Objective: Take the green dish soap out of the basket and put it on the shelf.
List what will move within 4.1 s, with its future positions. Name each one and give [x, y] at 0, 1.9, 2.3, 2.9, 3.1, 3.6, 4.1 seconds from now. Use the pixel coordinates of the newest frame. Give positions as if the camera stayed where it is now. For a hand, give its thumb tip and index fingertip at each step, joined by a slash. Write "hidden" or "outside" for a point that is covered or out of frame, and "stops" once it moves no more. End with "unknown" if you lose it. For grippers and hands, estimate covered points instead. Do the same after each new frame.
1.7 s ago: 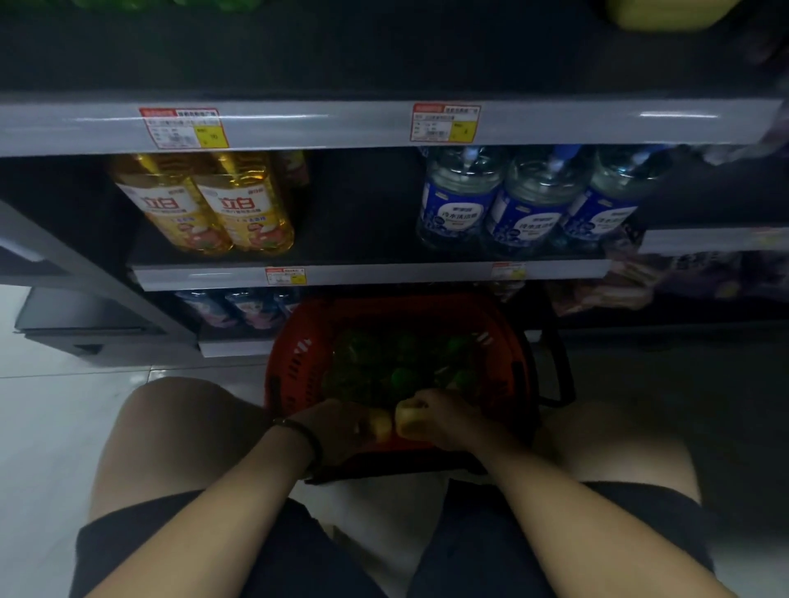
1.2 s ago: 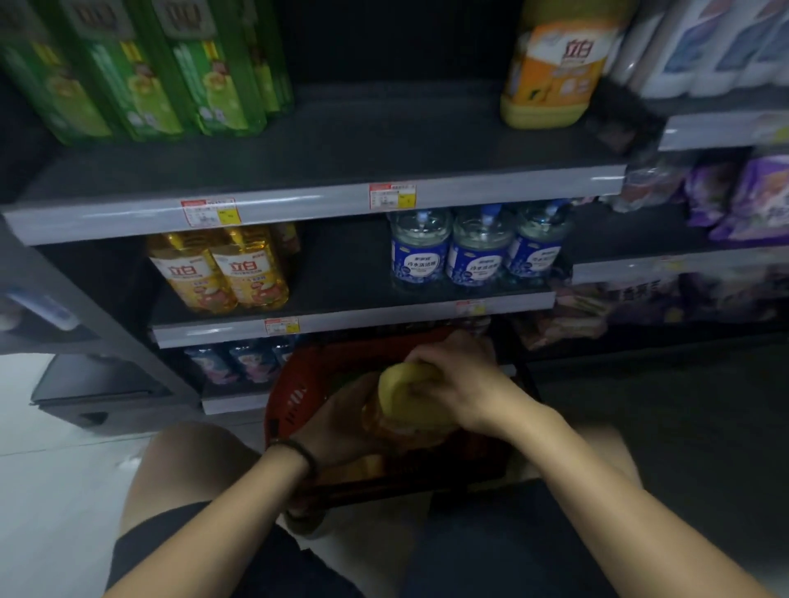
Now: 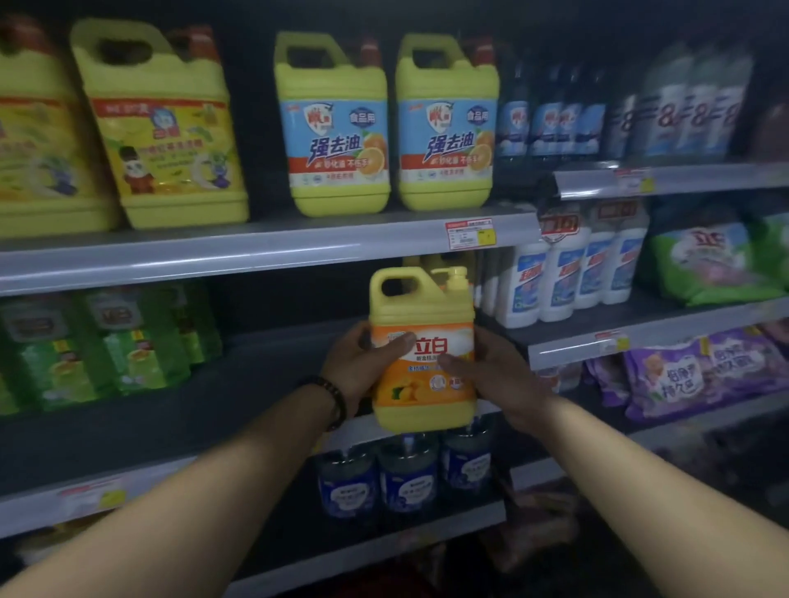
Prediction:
yellow detergent jug with orange label: [423, 351] [462, 317] stops
yellow detergent jug with orange label: outside outside outside outside outside outside [310, 524]
right hand: [436, 361]/[440, 334] outside outside outside outside outside [328, 537]/[336, 490]

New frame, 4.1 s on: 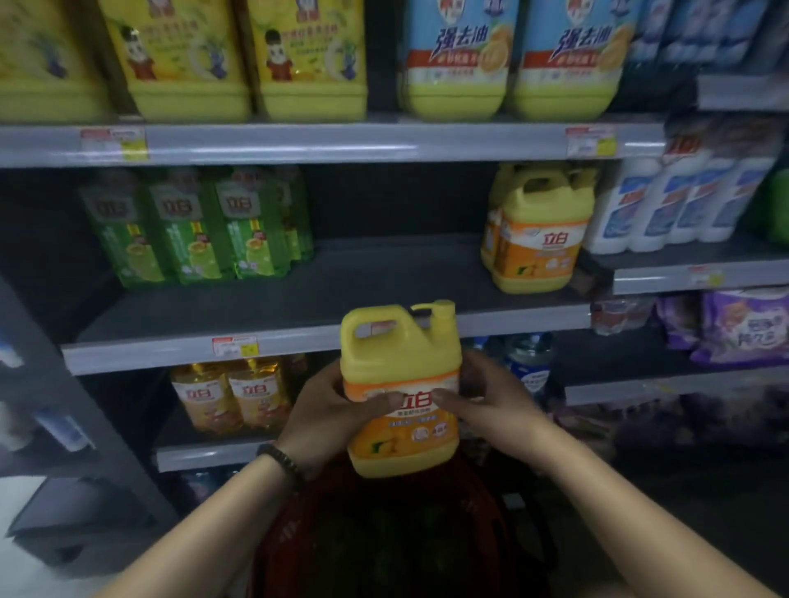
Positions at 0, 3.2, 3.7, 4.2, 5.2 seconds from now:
yellow detergent jug with orange label: [401, 392] [449, 238] stops
green dish soap bottle: hidden hidden [424, 539] [374, 521] [124, 322]

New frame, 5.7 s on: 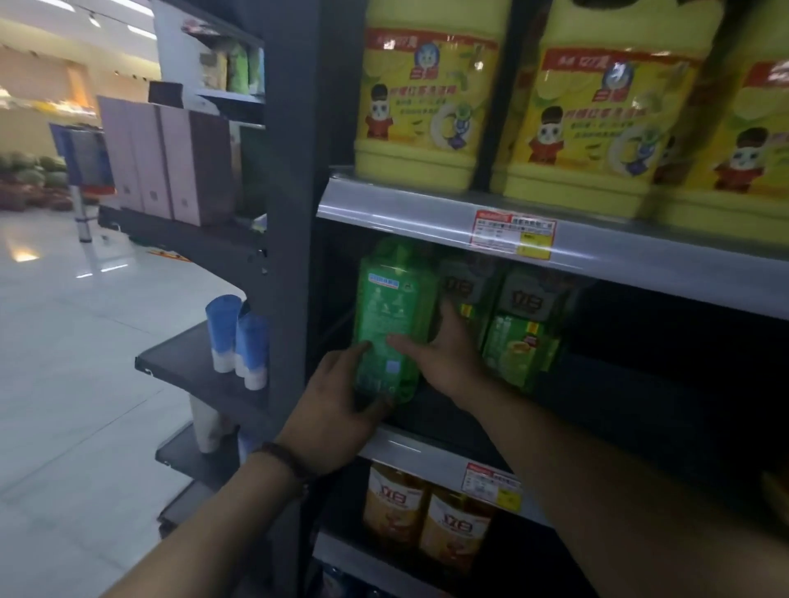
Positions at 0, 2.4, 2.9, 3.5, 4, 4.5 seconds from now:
green dish soap bottle: hidden hidden outside outside outside [508, 509]

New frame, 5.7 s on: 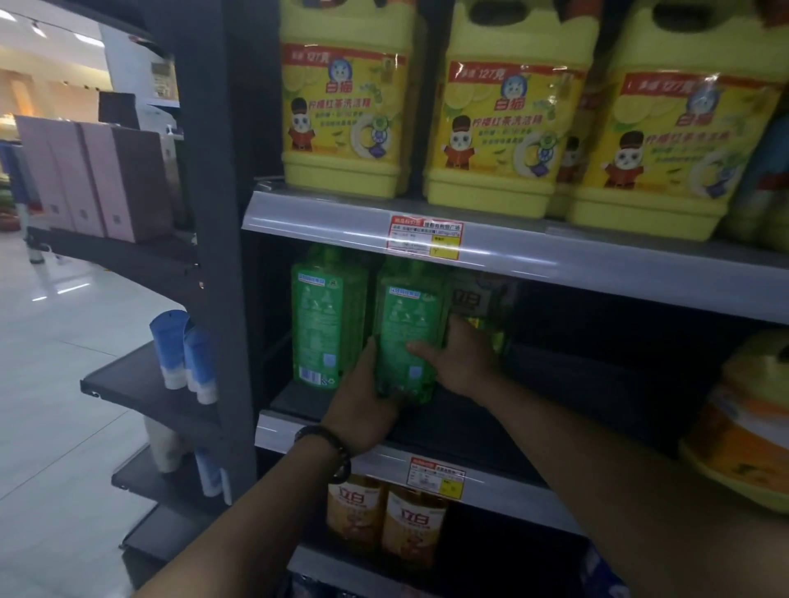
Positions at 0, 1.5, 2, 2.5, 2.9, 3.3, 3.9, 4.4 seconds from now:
green dish soap bottle: outside outside outside outside outside outside [539, 560] [507, 374]

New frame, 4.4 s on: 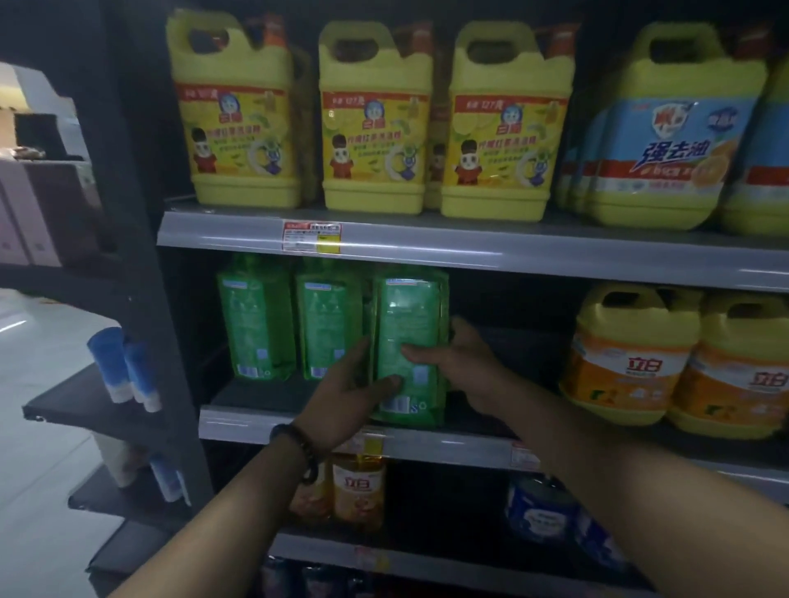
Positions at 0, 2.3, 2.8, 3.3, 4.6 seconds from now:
green dish soap bottle: [409, 345] hidden hidden [391, 321] [391, 321]
green dish soap bottle: hidden outside outside outside [493, 392]
right hand: [401, 354]/[416, 330] outside outside outside [493, 396]/[489, 386]

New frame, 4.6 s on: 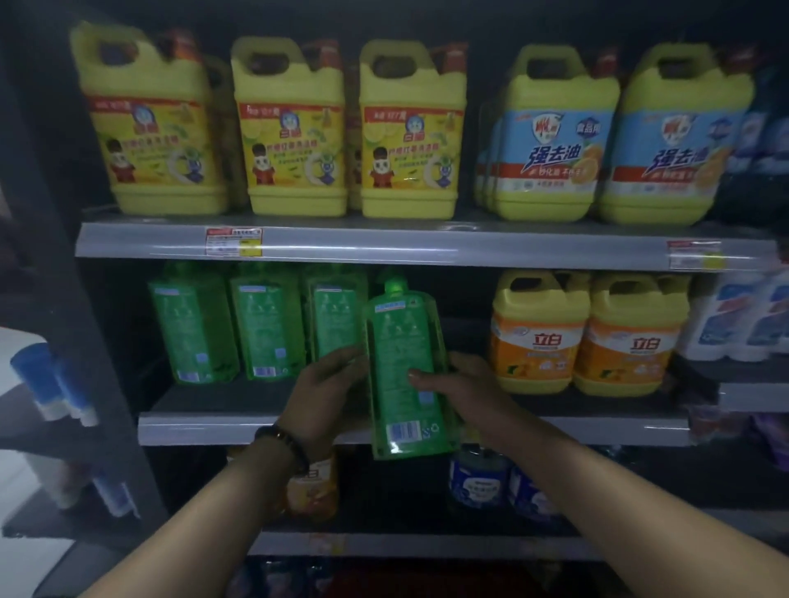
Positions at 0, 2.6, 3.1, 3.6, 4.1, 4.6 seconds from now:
green dish soap bottle: [409, 372] hidden hidden [401, 320] stops
green dish soap bottle: hidden outside outside outside [423, 482] [407, 383]
right hand: [410, 376]/[409, 367] outside outside [444, 591]/[471, 577] [420, 430]/[442, 388] [405, 388]/[411, 356]

